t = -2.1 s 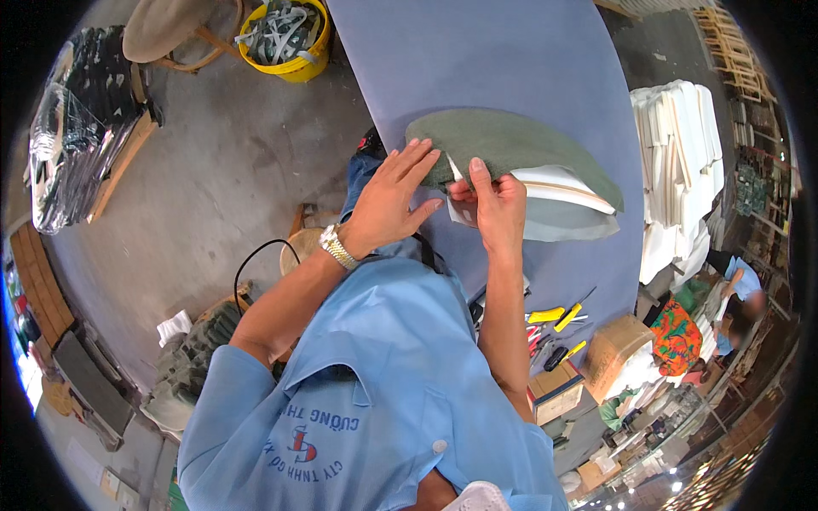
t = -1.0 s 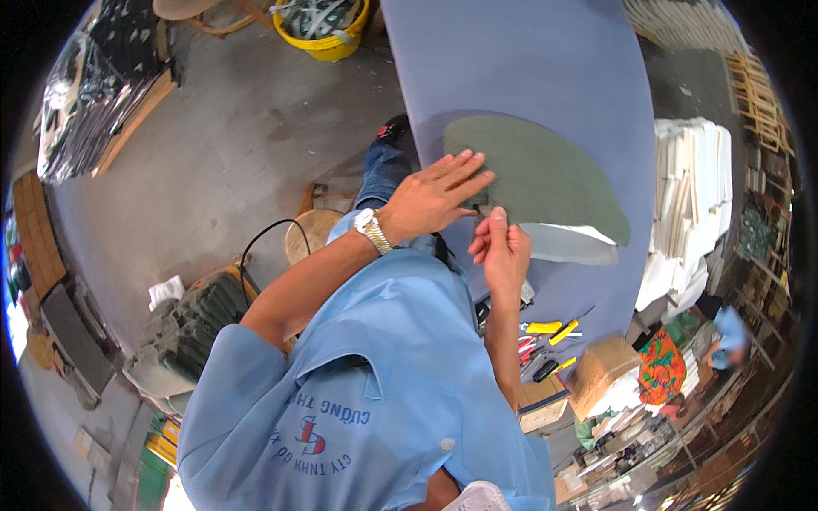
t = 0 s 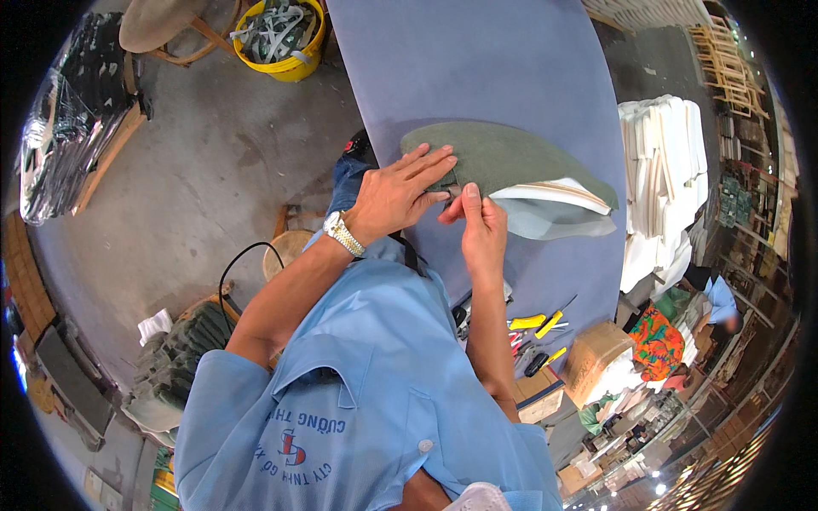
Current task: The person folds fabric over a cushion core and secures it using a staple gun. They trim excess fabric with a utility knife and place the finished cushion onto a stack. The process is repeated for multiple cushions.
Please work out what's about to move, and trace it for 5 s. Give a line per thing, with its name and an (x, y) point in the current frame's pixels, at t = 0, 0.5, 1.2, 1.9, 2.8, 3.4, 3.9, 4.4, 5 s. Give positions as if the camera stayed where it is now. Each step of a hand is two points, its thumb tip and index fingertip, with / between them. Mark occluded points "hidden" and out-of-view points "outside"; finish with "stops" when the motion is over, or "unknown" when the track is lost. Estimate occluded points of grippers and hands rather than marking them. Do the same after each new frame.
green fabric-covered cushion: (511, 179) (517, 166) (524, 144) (518, 163) (518, 178) (516, 179) (518, 180) (523, 175) (512, 180)
silver pneumatic staple gun: (492, 300) (492, 300) (492, 300) (492, 300) (474, 263) (466, 231) (451, 228) (445, 210) (509, 277)
left hand: (439, 198)/(449, 159) (438, 170)/(457, 141) (431, 130)/(425, 103) (431, 141)/(428, 107) (443, 182)/(445, 136) (428, 183)/(447, 140) (414, 183)/(449, 138) (422, 169)/(443, 126) (409, 181)/(438, 139)
right hand: (472, 183)/(450, 214) (473, 154)/(450, 185) (436, 133)/(419, 149) (483, 243)/(487, 237) (447, 276)/(466, 256) (435, 243)/(450, 227) (430, 247)/(442, 216) (422, 222)/(439, 199) (502, 277)/(519, 273)

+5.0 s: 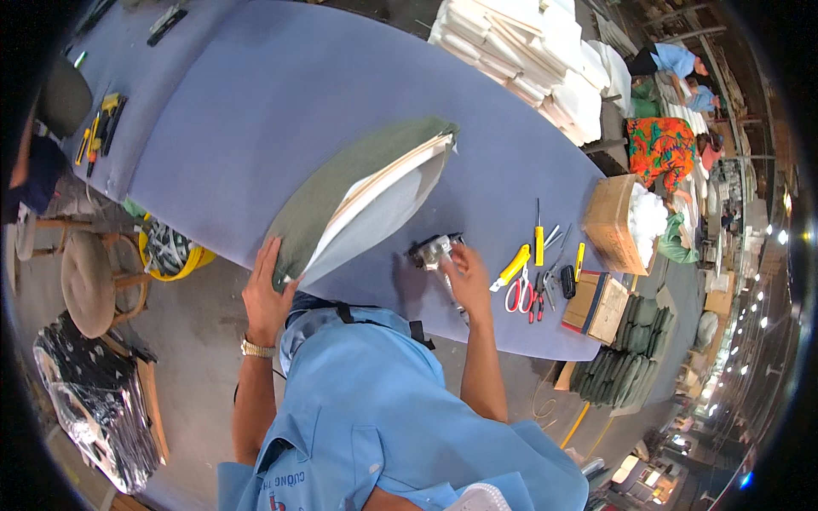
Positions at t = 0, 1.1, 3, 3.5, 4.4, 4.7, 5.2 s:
green fabric-covered cushion: (358, 198) (377, 266) (377, 264) (371, 263) (379, 269) (379, 266) (368, 266)
silver pneumatic staple gun: (441, 259) (474, 275) (474, 275) (474, 275) (474, 275) (474, 275) (472, 291)
left hand: (294, 279)/(275, 239) (377, 301)/(379, 235) (391, 291)/(433, 251) (388, 280)/(440, 261) (426, 263)/(432, 225) stops
right hand: (437, 263)/(454, 243) (443, 258)/(448, 253) (437, 265)/(435, 271) (436, 270)/(431, 280) (424, 262)/(405, 263) (433, 288)/(449, 270) (448, 300)/(464, 283)

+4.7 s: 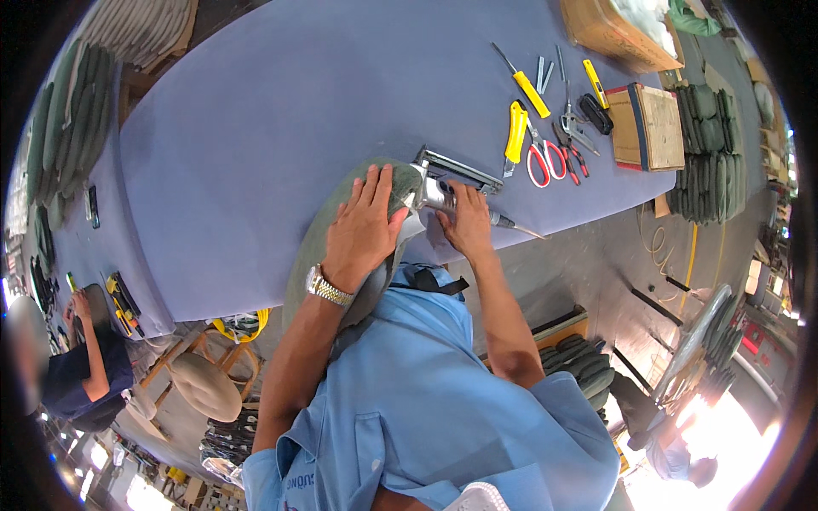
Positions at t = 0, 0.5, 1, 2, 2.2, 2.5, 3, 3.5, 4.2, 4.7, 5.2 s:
green fabric-covered cushion: (355, 245) (348, 251) (346, 247) (349, 256) (348, 246) (347, 248) (346, 241) (341, 259) (344, 246) stops
silver pneumatic staple gun: (458, 189) (467, 210) (445, 236) (430, 232) (429, 232) (430, 235) (426, 235) (428, 234) (427, 246) (425, 246) (418, 247)
left hand: (404, 212)/(385, 168) (404, 209)/(385, 166) (396, 215)/(386, 166) (384, 226)/(379, 158) (383, 223)/(371, 164) (382, 224)/(362, 173) (383, 228)/(365, 174) (380, 220)/(362, 164) (379, 230)/(361, 178) (377, 232)/(362, 177) (372, 233)/(362, 175)
right hand: (446, 211)/(450, 183) (457, 224)/(468, 192) (440, 252)/(444, 215) (422, 244)/(422, 204) (417, 247)/(420, 204) (417, 249)/(422, 208) (420, 257)/(420, 211) (419, 246)/(418, 210) (415, 259)/(419, 222) (416, 263)/(418, 220) (413, 267)/(410, 224)

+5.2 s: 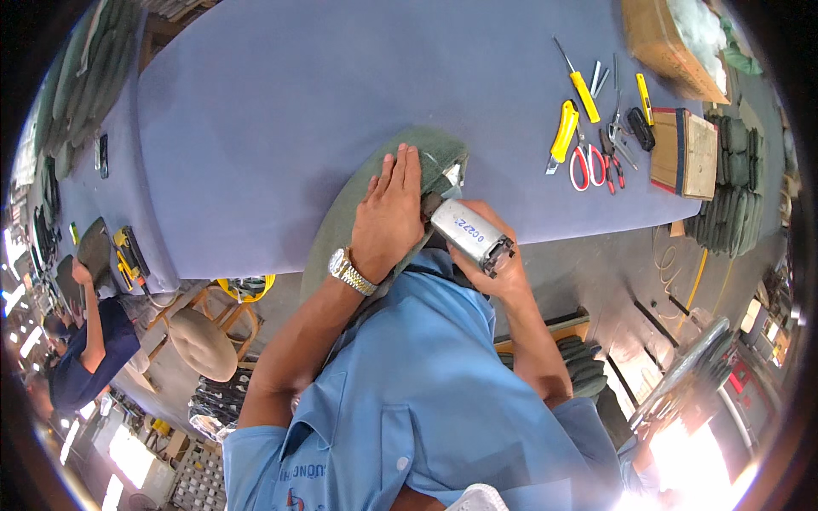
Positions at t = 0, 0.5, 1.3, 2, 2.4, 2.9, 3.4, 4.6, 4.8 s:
green fabric-covered cushion: (380, 215) (378, 228) (383, 214) (378, 214) (382, 208) (374, 212) (363, 230) (381, 213) (379, 214)
silver pneumatic staple gun: (469, 234) (461, 218) (441, 228) (457, 230) (446, 228) (451, 232) (451, 219) (464, 224) (464, 231)
left hand: (409, 209)/(409, 147) (384, 169)/(388, 145) (394, 204)/(369, 152) (400, 211)/(379, 155) (395, 212)/(379, 153) (396, 211)/(384, 156) (349, 171)/(355, 147) (407, 217)/(377, 162) (404, 221)/(376, 165)
right hand: (451, 250)/(454, 206) (441, 237)/(447, 197) (427, 239)/(435, 193) (442, 244)/(446, 203) (433, 243)/(437, 199) (437, 254)/(437, 205) (434, 237)/(434, 198) (446, 243)/(441, 200) (448, 251)/(442, 206)

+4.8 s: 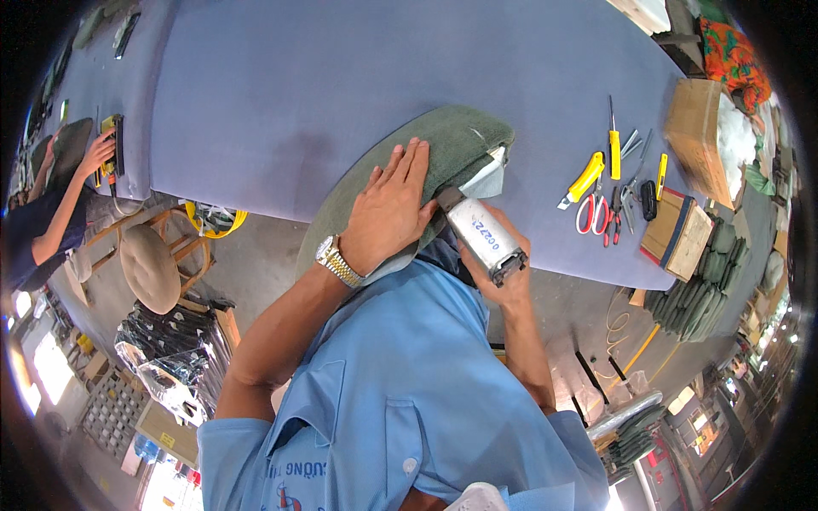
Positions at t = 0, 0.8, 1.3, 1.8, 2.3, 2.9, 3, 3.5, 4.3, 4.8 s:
green fabric-covered cushion: (403, 189) (398, 197) (394, 187) (435, 185) (436, 177) (447, 166) (447, 165) (448, 162) (441, 162) (441, 171)
silver pneumatic staple gun: (483, 235) (471, 248) (448, 219) (516, 202) (514, 203) (503, 214) (503, 217) (498, 214) (490, 231) (490, 220)
left hand: (423, 205)/(420, 141) (417, 207)/(419, 143) (384, 203)/(389, 152) (465, 172)/(474, 120) (465, 159)/(461, 121) (449, 181)/(441, 122) (448, 183)/(441, 123) (445, 183)/(444, 120) (446, 182)/(440, 120) (446, 199)/(459, 118)
right hand: (460, 249)/(471, 204) (452, 255)/(457, 220) (432, 232)/(444, 198) (493, 213)/(509, 186) (489, 212)/(503, 185) (482, 226)/(500, 184) (484, 224)/(501, 186) (480, 225)/(497, 181) (472, 239)/(487, 196) (469, 234)/(482, 189)

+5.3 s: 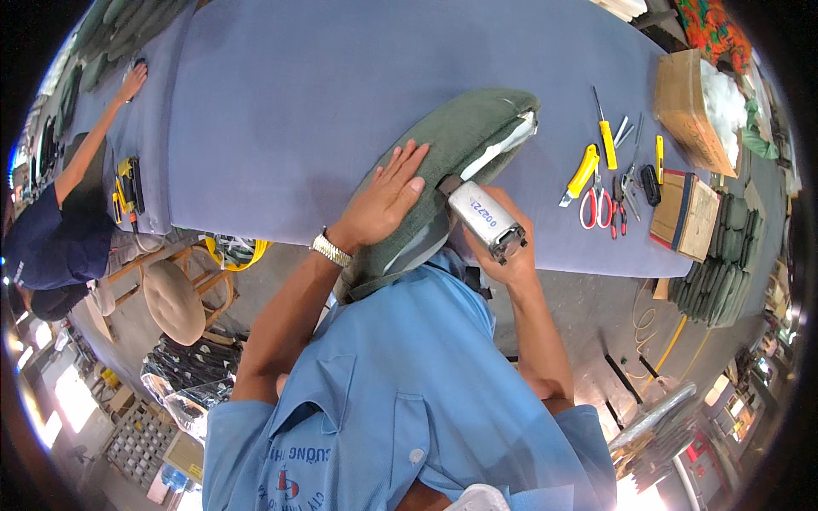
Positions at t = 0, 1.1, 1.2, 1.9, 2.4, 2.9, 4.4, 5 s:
green fabric-covered cushion: (435, 185) (430, 177) (430, 175) (430, 180) (414, 182) (427, 186) (426, 183) (423, 180)
silver pneumatic staple gun: (484, 218) (475, 239) (474, 242) (472, 249) (463, 214) (482, 222) (462, 247) (451, 252)
left hand: (423, 187)/(420, 146) (418, 214)/(412, 151) (419, 214)/(413, 150) (416, 219)/(415, 153) (388, 167)/(394, 140) (431, 214)/(412, 158) (414, 227)/(399, 165) (412, 225)/(402, 155)
right hand: (466, 235)/(473, 189) (462, 246)/(467, 208) (460, 249)/(464, 209) (455, 258)/(460, 215) (444, 230)/(447, 193) (463, 236)/(464, 200) (445, 264)/(447, 217) (438, 267)/(438, 222)

